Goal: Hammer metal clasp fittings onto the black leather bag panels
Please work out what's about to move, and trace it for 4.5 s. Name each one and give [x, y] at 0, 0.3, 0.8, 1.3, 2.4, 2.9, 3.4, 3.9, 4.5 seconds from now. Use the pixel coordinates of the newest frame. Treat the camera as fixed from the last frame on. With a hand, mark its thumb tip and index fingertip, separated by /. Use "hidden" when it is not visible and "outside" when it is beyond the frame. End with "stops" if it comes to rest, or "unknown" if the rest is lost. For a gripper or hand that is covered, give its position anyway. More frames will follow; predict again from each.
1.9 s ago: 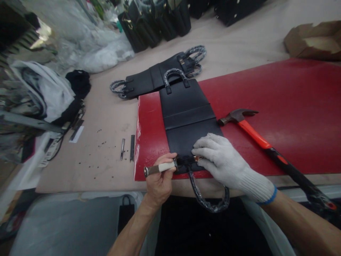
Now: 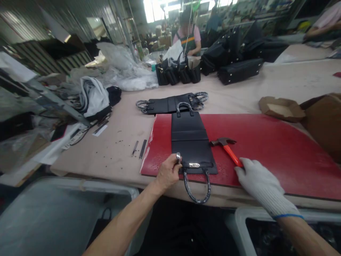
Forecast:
claw hammer with orange and black handle: [239, 164] [242, 175] [227, 165] [244, 158] [244, 172] stops
black leather bag panel with handles: [190, 141] [191, 141] [190, 142] [190, 140] [185, 139] [184, 140] [181, 140] stops
flat-handled metal pronged punch: [178, 159] [178, 158] [180, 160] [179, 158] [170, 163] [158, 156] [174, 153] [181, 157] [186, 162]
left hand: [178, 164]/[182, 162] [178, 164]/[182, 161] [178, 165]/[182, 162] [178, 164]/[182, 161] [174, 165]/[175, 162] [166, 156]/[165, 155] [183, 158]/[183, 155] [189, 160]/[189, 158] [192, 164]/[195, 161]
right hand: [238, 165]/[240, 162] [230, 165]/[227, 165] [220, 160]/[227, 166] [239, 161]/[244, 164] [210, 169]/[208, 160] [208, 169]/[206, 161] [203, 171]/[203, 157] [204, 173]/[200, 172] [204, 173]/[200, 171]

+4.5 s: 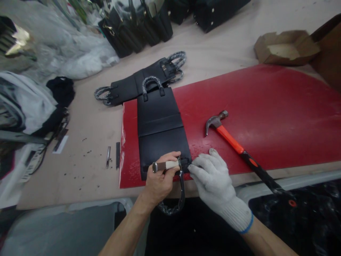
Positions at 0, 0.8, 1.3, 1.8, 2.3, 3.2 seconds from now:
claw hammer with orange and black handle: [244, 154] [244, 154] [244, 154] [241, 155] [242, 153] [296, 244]
flat-handled metal pronged punch: [167, 166] [163, 160] [167, 156] [172, 158] [173, 155] [182, 155]
left hand: [176, 165]/[178, 162] [173, 162]/[175, 160] [175, 160]/[178, 157] [178, 162]/[181, 160] [179, 163]/[183, 158] [181, 163]/[187, 161]
right hand: [194, 171]/[188, 169] [195, 171]/[189, 169] [226, 169]/[221, 165] [244, 162]/[243, 151] [234, 156]/[234, 155] unknown

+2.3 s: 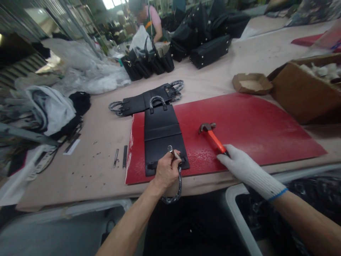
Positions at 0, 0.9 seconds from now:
claw hammer with orange and black handle: [225, 152] [230, 166]
flat-handled metal pronged punch: [173, 153] [180, 153]
right hand: [219, 154]/[220, 154] [242, 157]/[241, 160]

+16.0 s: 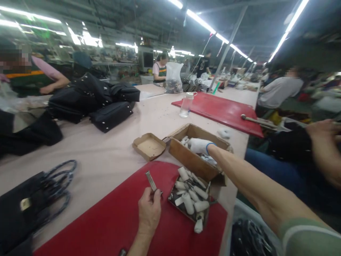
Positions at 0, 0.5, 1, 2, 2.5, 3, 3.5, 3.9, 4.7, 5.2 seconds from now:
right hand: [184, 134]/[184, 135] [195, 136]/[188, 139] [248, 147]/[249, 159] unknown

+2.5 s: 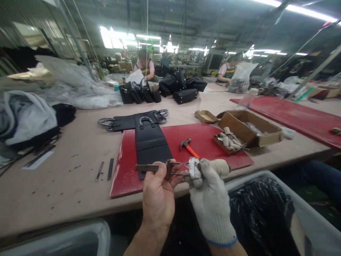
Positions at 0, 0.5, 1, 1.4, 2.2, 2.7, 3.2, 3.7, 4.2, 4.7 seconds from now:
flat-handled metal pronged punch: [156, 169] [158, 168] [158, 169] [158, 167] [162, 167] [163, 169] [163, 169] [163, 169] [162, 170] [159, 172]
left hand: [166, 162]/[163, 166] [168, 162]/[164, 165] [169, 162]/[165, 165] [172, 161]/[166, 164] [176, 160]/[172, 163] [176, 162]/[172, 164] [175, 164]/[172, 166] [174, 164]/[171, 167] [172, 166]/[169, 168] [170, 166]/[168, 169]
right hand: [202, 159]/[205, 172] [201, 158]/[204, 171] [202, 160]/[207, 171] [205, 159]/[207, 170] [212, 160]/[212, 171] [213, 161]/[212, 172] [212, 161]/[211, 173] [211, 163]/[210, 175] [206, 166]/[207, 177] [206, 163]/[204, 173]

